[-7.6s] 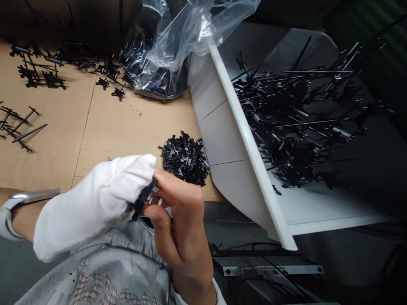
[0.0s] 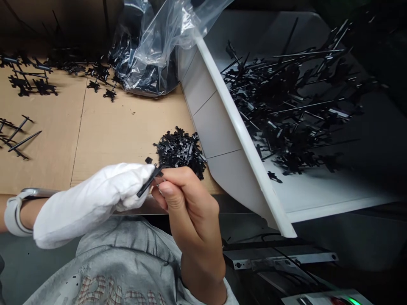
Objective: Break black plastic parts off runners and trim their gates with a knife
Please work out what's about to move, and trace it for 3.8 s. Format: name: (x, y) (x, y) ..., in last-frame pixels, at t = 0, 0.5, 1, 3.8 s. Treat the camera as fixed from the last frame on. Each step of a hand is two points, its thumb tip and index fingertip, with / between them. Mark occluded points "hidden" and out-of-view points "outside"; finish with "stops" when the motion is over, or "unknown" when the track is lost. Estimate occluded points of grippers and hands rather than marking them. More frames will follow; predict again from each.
small metal trimming knife: (157, 180) (158, 178) (160, 177) (177, 180)
black plastic part: hidden hidden (152, 178) (146, 168)
right hand: (160, 179)/(147, 196) (154, 177)/(148, 191) (153, 182)/(157, 184) (141, 177)/(154, 181)

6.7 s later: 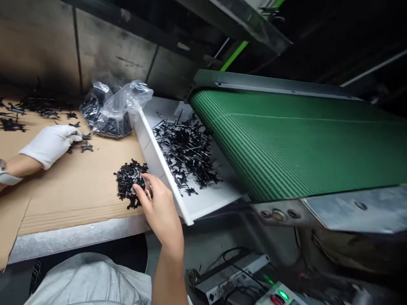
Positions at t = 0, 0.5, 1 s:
small metal trimming knife: (148, 187) (155, 205) (154, 240)
right hand: (136, 182)/(135, 177) (145, 205)/(146, 223) (145, 245)/(146, 256)

